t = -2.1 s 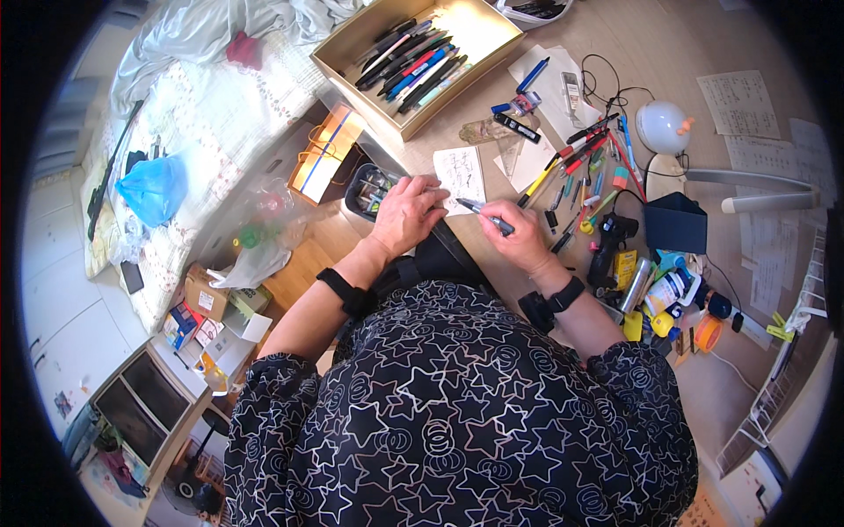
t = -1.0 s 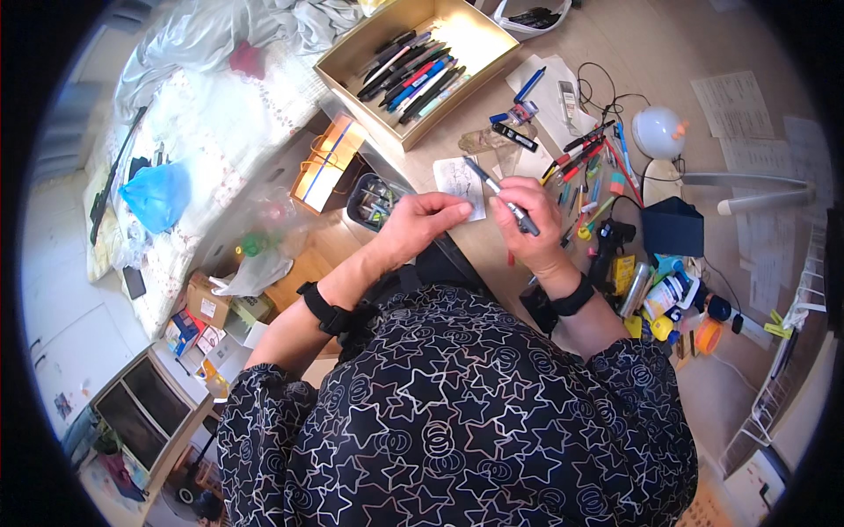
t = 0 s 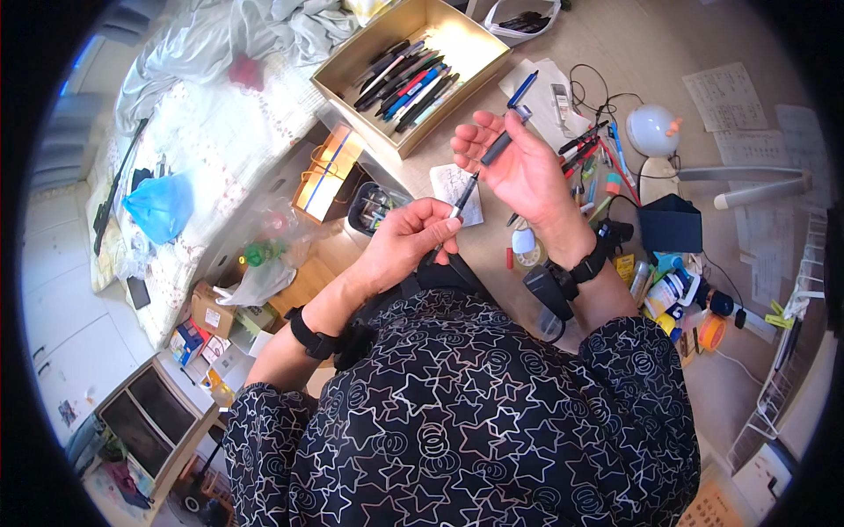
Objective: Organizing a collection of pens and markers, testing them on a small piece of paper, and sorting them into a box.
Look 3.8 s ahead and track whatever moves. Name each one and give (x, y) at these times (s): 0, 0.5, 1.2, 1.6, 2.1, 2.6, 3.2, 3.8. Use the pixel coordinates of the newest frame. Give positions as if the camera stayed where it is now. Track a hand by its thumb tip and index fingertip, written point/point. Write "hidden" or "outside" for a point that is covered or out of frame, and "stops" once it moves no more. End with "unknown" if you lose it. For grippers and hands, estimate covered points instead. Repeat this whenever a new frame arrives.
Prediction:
grey and white pen: (456, 211) (459, 209) (456, 198) (455, 192) (385, 89) (400, 63) hidden hidden
grey pen cap: (498, 145) (499, 146) (472, 174) (467, 172) (440, 102) (416, 50) hidden hidden
yellow and black mechanical pencil: (542, 183) (542, 183) (542, 183) (542, 183) (542, 183) (540, 192) (511, 177) (493, 181)
left hand: (454, 222)/(460, 223) (457, 219)/(463, 223) (454, 209)/(459, 213) (455, 203)/(457, 207) (402, 99)/(401, 95) (398, 76)/(400, 58) (459, 213)/(464, 202) (467, 212)/(479, 221)
right hand: (517, 113)/(479, 117) (517, 114)/(481, 118) (480, 138)/(463, 158) (465, 149)/(460, 172) (546, 157)/(540, 157) (533, 171)/(541, 185) (511, 145)/(507, 125) (501, 144)/(495, 131)

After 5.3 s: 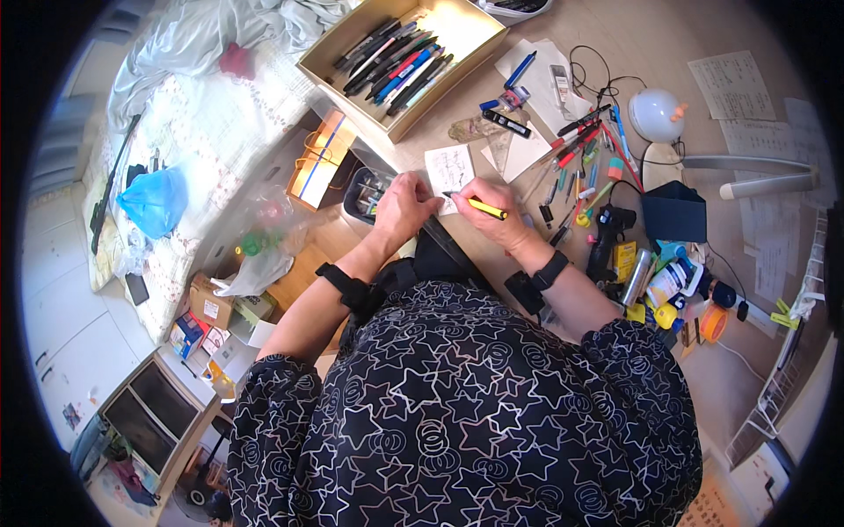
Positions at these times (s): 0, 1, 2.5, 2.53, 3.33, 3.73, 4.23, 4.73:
yellow and black mechanical pencil: (480, 206) (484, 201) (475, 190) (475, 190) (482, 179) (470, 177) (463, 180) (481, 125)
left hand: (437, 204)/(419, 195) (439, 202)/(419, 193) (439, 203)/(420, 192) (439, 203)/(420, 192) (449, 192)/(453, 193) (457, 195)/(467, 202) (453, 198)/(470, 200) (439, 171)/(441, 159)
right hand: (456, 200)/(469, 197) (462, 194)/(474, 196) (455, 184)/(466, 183) (456, 184)/(466, 183) (462, 161)/(470, 182) (475, 147)/(480, 130) (463, 145)/(465, 123) (490, 109)/(479, 93)

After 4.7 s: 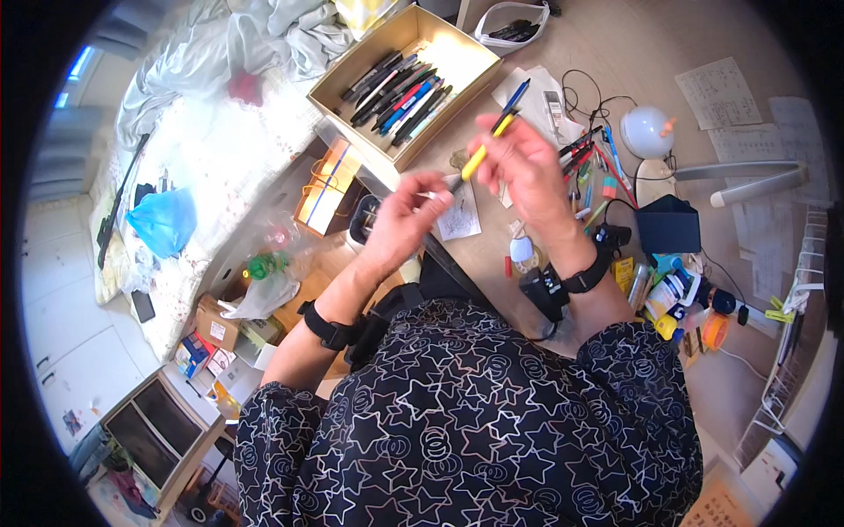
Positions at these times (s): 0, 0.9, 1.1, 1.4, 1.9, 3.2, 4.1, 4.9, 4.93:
yellow and black mechanical pencil: (480, 154) (379, 76) stops
black pencil lead case: (505, 150) (505, 150) (505, 150) (506, 150) (514, 147) (433, 71) (454, 67) stops
left hand: (442, 197)/(443, 186) (404, 205)/(404, 196) (421, 206)/(422, 199) (434, 210)/(434, 205) (430, 216)/(431, 212) (440, 57)/(430, 65) (400, 203)/(401, 194) (429, 220)/(430, 210) (430, 221)/(432, 210)
right hand: (488, 138)/(478, 124) (518, 84)/(518, 67) (560, 141)/(560, 136) (523, 164)/(527, 155) (524, 159)/(512, 162) (531, 188)/(523, 184) (581, 172)/(583, 175) (573, 167)/(578, 169) (575, 167)/(576, 170)

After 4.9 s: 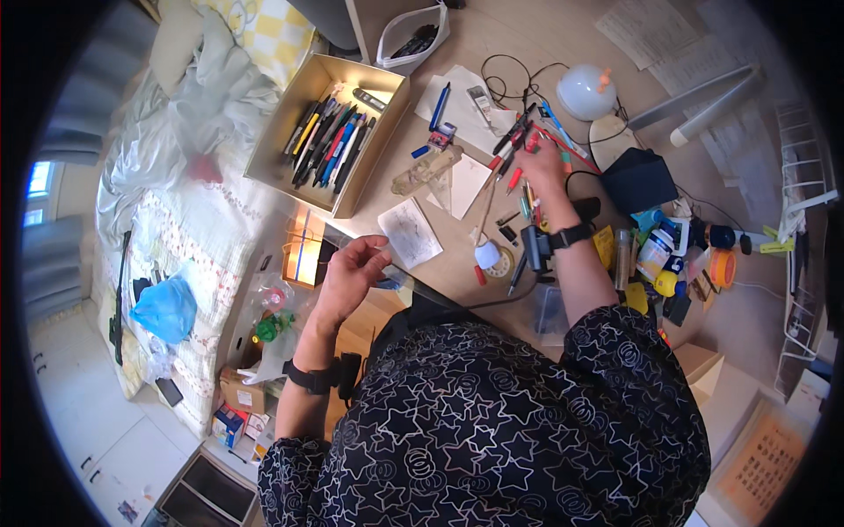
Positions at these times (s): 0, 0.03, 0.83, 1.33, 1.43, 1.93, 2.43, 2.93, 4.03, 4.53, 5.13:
bright red click pen: (524, 161) (519, 162) (485, 184) (477, 190) (470, 192) (445, 213) (417, 225) (419, 224) (423, 204) (418, 219) (418, 220)
left hand: (383, 258)/(383, 247) (385, 259)/(385, 247) (406, 270)/(407, 258) (408, 269)/(408, 260) (402, 264)/(401, 256) (393, 250)/(385, 235) (404, 259)/(401, 238) (404, 257)/(401, 237) (392, 244)/(384, 231) (409, 248)/(415, 240) (409, 248)/(416, 241)
right hand: (517, 153)/(522, 153) (518, 152)/(520, 155) (481, 145)/(470, 134) (469, 140)/(463, 154) (472, 139)/(459, 153) (428, 212)/(429, 199) (401, 224)/(410, 218) (401, 221)/(411, 216) (402, 200)/(419, 208) (398, 190)/(412, 163) (399, 184)/(413, 166)

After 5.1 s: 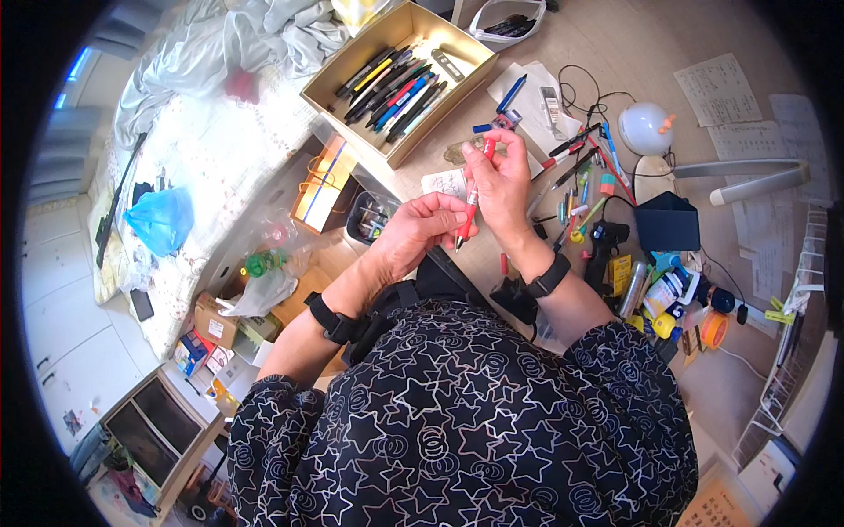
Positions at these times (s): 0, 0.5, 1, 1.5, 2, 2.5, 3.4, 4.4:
bright red click pen: (476, 191) (445, 87) (403, 62) (384, 71) stops
red and white pen: (563, 152) (563, 152) (563, 152) (563, 152) (561, 153) (562, 146) (486, 178) (459, 185)
red pen cap: (547, 163) (547, 163) (547, 163) (547, 163) (549, 162) (548, 161) (474, 206) (446, 214)
left hand: (460, 215)/(467, 211) (396, 190)/(401, 181) (370, 212)/(373, 202) (404, 207)/(408, 199) (432, 213)/(433, 204) (433, 220)/(433, 212) (461, 211)/(470, 225) (453, 209)/(457, 214)
right hand: (469, 150)/(486, 138) (441, 75)/(435, 50) (375, 96)/(348, 82) (609, 143)/(613, 134) (548, 145)/(564, 160) (546, 144)/(549, 155) (493, 161)/(474, 167) (482, 146)/(458, 151)

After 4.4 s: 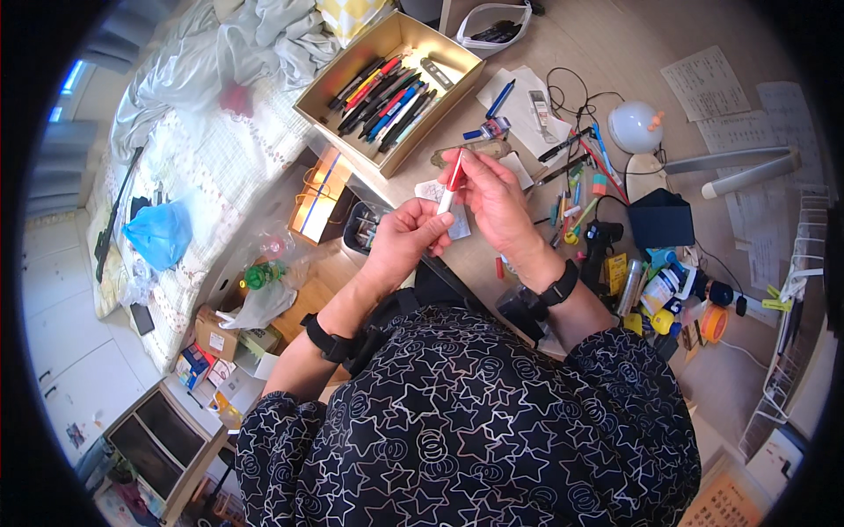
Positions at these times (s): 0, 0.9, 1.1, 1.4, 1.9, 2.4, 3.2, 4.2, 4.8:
red and white pen: (450, 191) (465, 176) (469, 173) (478, 166) (494, 155) (477, 170) (490, 162) (496, 161) (508, 160)
red pen cap: (438, 220) (446, 203) (447, 199) (444, 200) (431, 210) (431, 204) (432, 210) (436, 172) (451, 181)
left hand: (446, 216)/(450, 220) (452, 218)/(450, 212) (445, 208)/(447, 208) (427, 192)/(448, 219) (414, 209)/(441, 226) (418, 208)/(439, 215) (423, 220)/(434, 212) (430, 178)/(446, 180) (447, 194)/(457, 189)
right hand: (471, 152)/(449, 158) (506, 128)/(477, 141) (489, 136)/(474, 156) (505, 126)/(487, 145) (530, 115)/(517, 128) (513, 126)/(497, 139) (514, 130)/(497, 140) (507, 138)/(500, 137) (520, 135)/(510, 126)

